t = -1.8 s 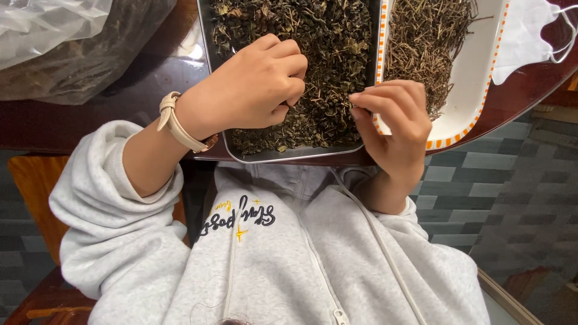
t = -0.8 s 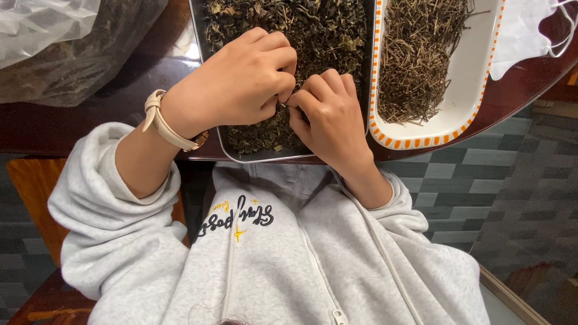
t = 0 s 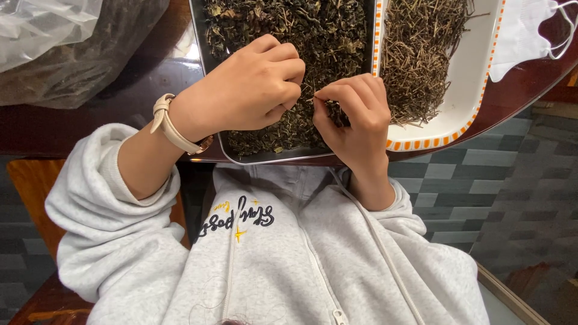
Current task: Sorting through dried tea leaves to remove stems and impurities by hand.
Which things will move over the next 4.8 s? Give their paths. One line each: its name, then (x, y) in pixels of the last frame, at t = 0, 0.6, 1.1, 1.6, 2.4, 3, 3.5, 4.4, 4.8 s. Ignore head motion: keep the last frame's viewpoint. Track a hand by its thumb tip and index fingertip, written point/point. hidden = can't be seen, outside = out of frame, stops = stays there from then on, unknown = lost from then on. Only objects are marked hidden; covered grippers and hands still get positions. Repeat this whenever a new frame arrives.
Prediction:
small tea stem with leaf: (313, 97) (310, 121) (321, 109) (315, 117) hidden hidden hidden hidden hidden
left hand: (289, 94)/(275, 103) (307, 112)/(301, 116) (313, 114)/(322, 90) (313, 116)/(319, 89) (303, 84)/(335, 48) (294, 93)/(313, 81) (286, 51)/(304, 24) (279, 13)/(283, 0) (289, 65)/(276, 68)
right hand: (317, 94)/(320, 98) (315, 119)/(316, 121) (336, 113)/(333, 112) (320, 116)/(321, 113) (394, 71)/(405, 61) (362, 101)/(370, 87) (314, 103)/(314, 83) (304, 97)/(307, 95) (336, 93)/(331, 91)

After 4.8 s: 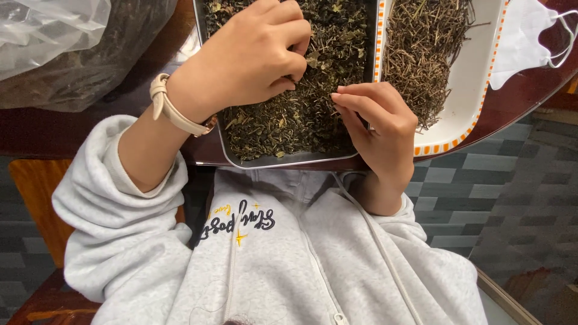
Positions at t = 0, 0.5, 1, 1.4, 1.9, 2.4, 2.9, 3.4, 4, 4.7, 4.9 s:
thin tea stem with leaf: hidden hidden (301, 93) (314, 108) (339, 109) (337, 117) (360, 121) (330, 130) hidden hidden hidden
left hand: (293, 71)/(279, 74) (306, 69)/(296, 78) (298, 85)/(293, 90) (305, 101)/(304, 105) (332, 99)/(327, 97) (333, 114)/(328, 108) (331, 118)/(340, 89) (329, 129)/(343, 101) (289, 83)/(284, 75) (304, 102)/(302, 105) (316, 113)/(316, 116)
right hand: (340, 100)/(334, 97) (332, 99)/(333, 100) (329, 103)/(329, 101) (322, 110)/(323, 111) (366, 124)/(367, 120) (341, 123)/(343, 124) (376, 131)/(378, 127) (334, 133)/(334, 130) (435, 79)/(440, 81) (378, 99)/(387, 87) (339, 122)/(348, 112)

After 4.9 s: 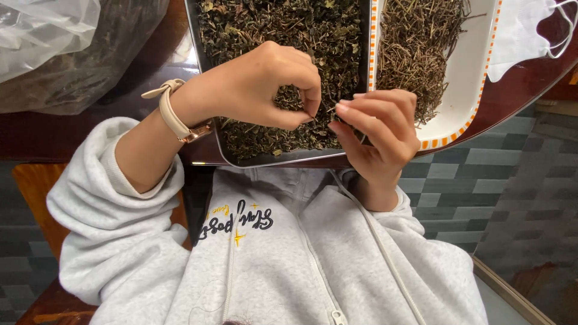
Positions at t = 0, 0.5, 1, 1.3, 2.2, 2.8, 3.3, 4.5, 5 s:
thin brown tea stem: (315, 118) (328, 120) (326, 120) (338, 121) (338, 134) (337, 132) (331, 136) hidden hidden
left hand: (309, 112)/(309, 115) (317, 112)/(318, 113) (322, 118)/(320, 114) (324, 118)/(324, 113) (326, 137)/(331, 120) (329, 122)/(309, 98) (331, 135)/(315, 109) (293, 140)/(293, 99) (302, 120)/(308, 117)
right hand: (331, 119)/(340, 110) (332, 123)/(341, 124) (328, 118)/(335, 116) (342, 124)/(349, 123) (353, 137)/(354, 133) (348, 146)/(350, 140) (337, 144)/(344, 145) (383, 81)/(384, 80) (368, 91)/(368, 91)

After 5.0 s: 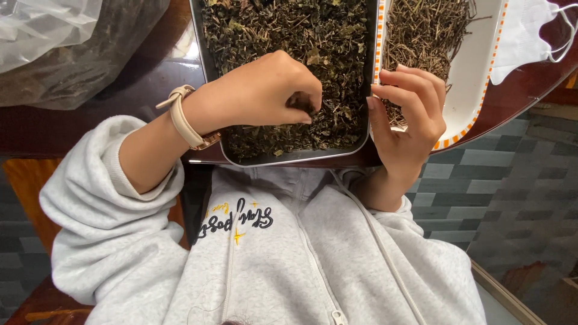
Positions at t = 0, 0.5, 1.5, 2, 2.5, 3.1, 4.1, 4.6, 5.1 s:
small tea stem piece: hidden hidden (280, 112) (318, 110) (320, 114) (313, 122) hidden hidden hidden
left hand: (305, 118)/(311, 116) (306, 75)/(321, 71) (270, 104)/(260, 109) (309, 113)/(317, 112) (308, 118)/(302, 111) (310, 130)/(302, 118) (274, 102)/(269, 105) (284, 87)/(272, 91) (277, 85)/(267, 98)
right hand: (374, 90)/(374, 90) (326, 116)/(328, 113) (304, 111)/(307, 118) (322, 106)/(325, 103) (324, 115)/(327, 111) (318, 117)/(321, 117) (387, 87)/(397, 78) (300, 115)/(300, 107) (297, 106)/(301, 111)

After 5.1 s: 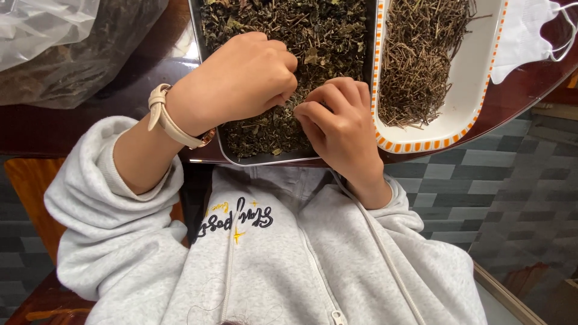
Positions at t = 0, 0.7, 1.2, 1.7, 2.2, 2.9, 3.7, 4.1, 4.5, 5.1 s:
short pale tea stem: hidden (315, 94) (327, 104) (327, 93) (324, 94) (315, 22) (319, 56) (321, 58) (323, 64) (323, 72)
left hand: (276, 85)/(266, 98) (305, 88)/(306, 88) (328, 107)/(321, 102) (319, 89)/(321, 89) (306, 87)/(320, 94) (305, 23)/(299, 22) (297, 52)/(311, 58) (305, 53)/(313, 59) (306, 56)/(312, 64) (307, 63)/(314, 73)
right hand: (296, 106)/(300, 111) (330, 99)/(323, 99) (337, 103)/(337, 97) (329, 104)/(344, 93) (346, 87)/(346, 84) (270, 122)/(270, 117) (312, 92)/(311, 96) (324, 90)/(329, 94) (323, 96)/(333, 99) (334, 95)/(334, 99)

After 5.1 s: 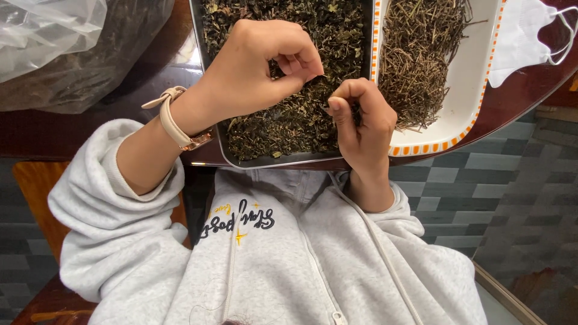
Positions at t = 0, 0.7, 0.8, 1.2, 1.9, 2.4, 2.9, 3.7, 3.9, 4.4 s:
short pale tea stem: (323, 76) (327, 92) (333, 93) (325, 89) hidden hidden hidden hidden hidden hidden
dark tea twig: hidden hidden hidden hidden hidden hidden hidden (309, 121) (308, 108) (303, 79)
left hand: (308, 67)/(315, 77) (320, 91)/(322, 91) (322, 87)/(316, 86) (328, 85)/(315, 83) (297, 106)/(330, 64) (283, 97)/(300, 90) (275, 64)/(298, 67) (296, 120)/(303, 120) (300, 108)/(308, 107) (306, 79)/(305, 80)
right hand: (335, 97)/(335, 102) (332, 92)/(336, 95) (338, 90)/(344, 94) (326, 93)/(328, 91) (439, 77)/(451, 71) (405, 77)/(416, 69) (429, 80)/(430, 79) (378, 88)/(387, 83) (369, 92)/(377, 89) (309, 120)/(298, 116)

